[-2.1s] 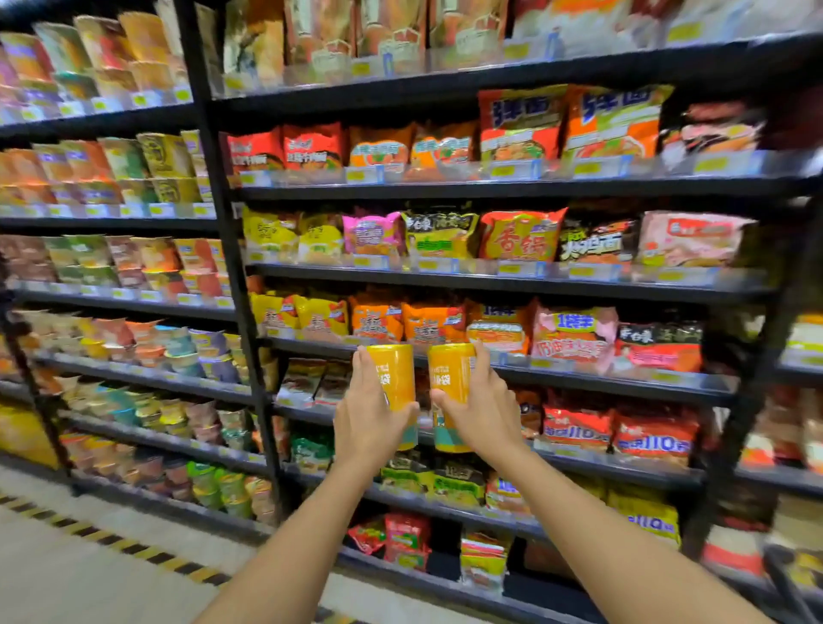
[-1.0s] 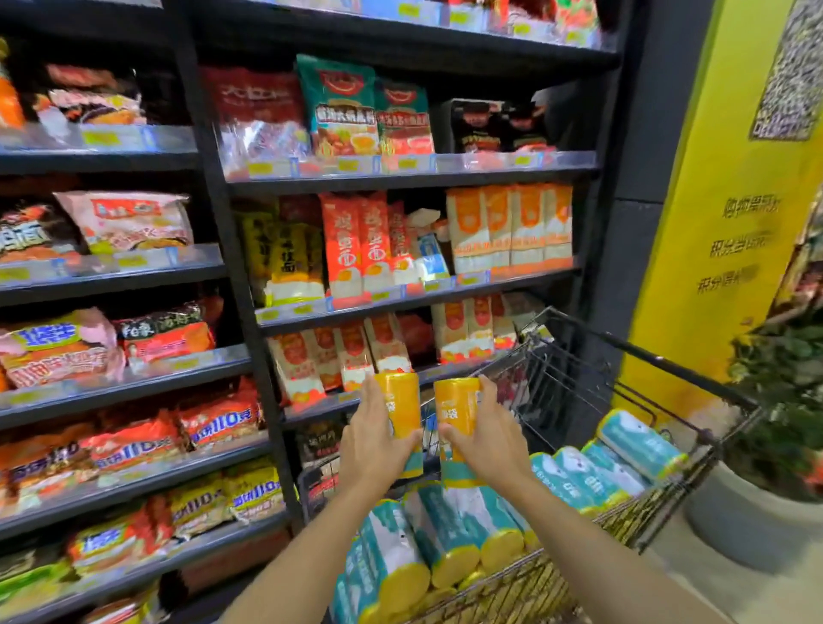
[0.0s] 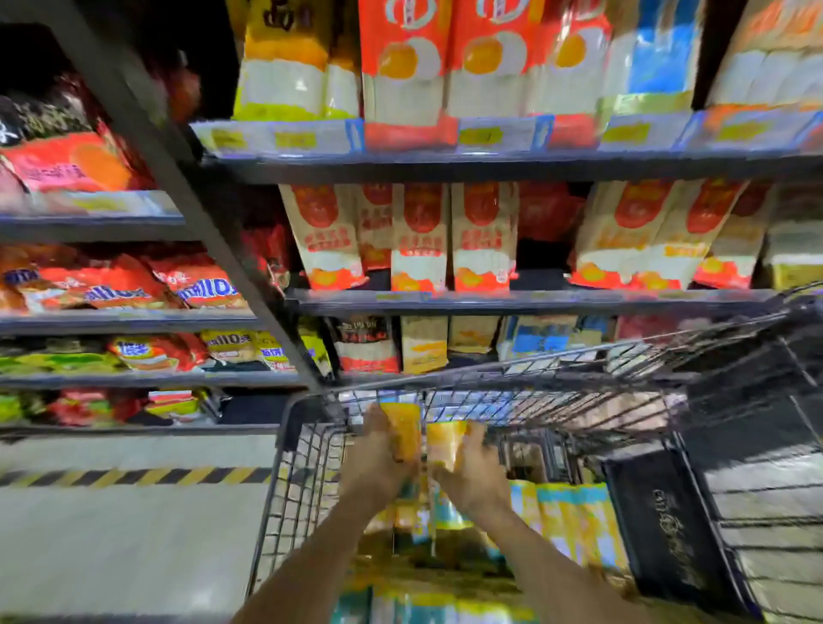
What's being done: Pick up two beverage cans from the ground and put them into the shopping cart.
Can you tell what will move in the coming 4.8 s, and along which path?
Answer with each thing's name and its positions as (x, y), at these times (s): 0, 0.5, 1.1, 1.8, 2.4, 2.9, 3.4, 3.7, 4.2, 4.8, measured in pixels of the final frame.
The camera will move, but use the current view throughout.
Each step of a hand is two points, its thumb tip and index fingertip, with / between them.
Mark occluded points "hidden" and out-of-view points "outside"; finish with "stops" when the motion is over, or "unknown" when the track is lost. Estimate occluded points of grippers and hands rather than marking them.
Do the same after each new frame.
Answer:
yellow can with teal band: (401, 444) (397, 500) (401, 510) (406, 537) hidden hidden hidden hidden hidden hidden
yellow can with teal band: (447, 471) (431, 507) (430, 513) (453, 540) hidden hidden hidden hidden hidden hidden
left hand: (417, 455)/(379, 405) (404, 492)/(372, 454) (403, 500)/(378, 455) (366, 462)/(320, 397) unknown
right hand: (427, 458)/(470, 426) (419, 475)/(447, 470) (436, 479)/(448, 474) (397, 446)/(402, 382) outside unknown

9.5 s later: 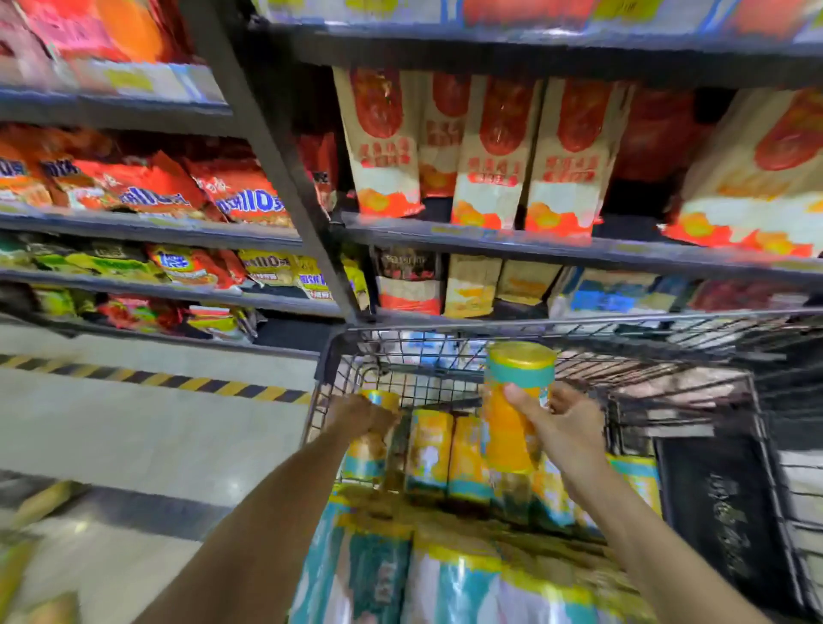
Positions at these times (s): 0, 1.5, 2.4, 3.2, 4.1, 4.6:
yellow can with teal band: (370, 437) (347, 446) (347, 446) hidden hidden hidden
yellow can with teal band: (517, 405) (390, 426) (371, 457) hidden hidden hidden
left hand: (394, 408)/(375, 416) (351, 372)/(322, 306) (321, 381)/(274, 312) unknown
right hand: (504, 391)/(511, 390) (375, 388)/(402, 411) (344, 393)/(369, 365) outside outside outside

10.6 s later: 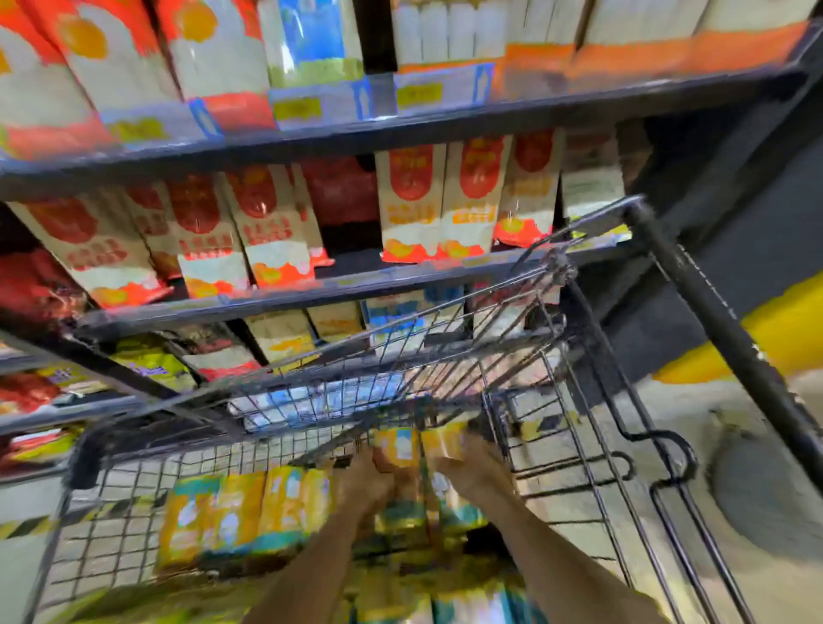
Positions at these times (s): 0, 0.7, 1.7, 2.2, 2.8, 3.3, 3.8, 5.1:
yellow can with teal band: (400, 473) (402, 502) hidden hidden hidden hidden hidden hidden
yellow can with teal band: (451, 476) (442, 495) hidden hidden hidden hidden hidden hidden
left hand: (398, 467)/(391, 470) (416, 501)/(395, 497) (237, 535)/(151, 473) unknown
right hand: (437, 450)/(457, 445) (426, 481)/(457, 483) (259, 499)/(272, 413) unknown

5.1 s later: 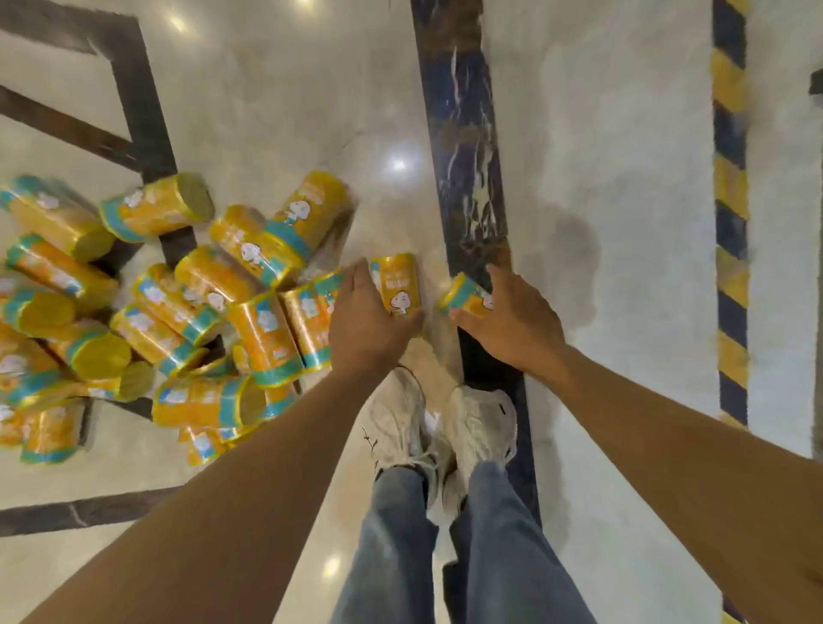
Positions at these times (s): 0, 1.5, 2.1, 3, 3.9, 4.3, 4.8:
yellow can with teal band: (397, 291) hidden hidden hidden hidden hidden outside
yellow can with teal band: (471, 300) hidden hidden hidden hidden hidden outside

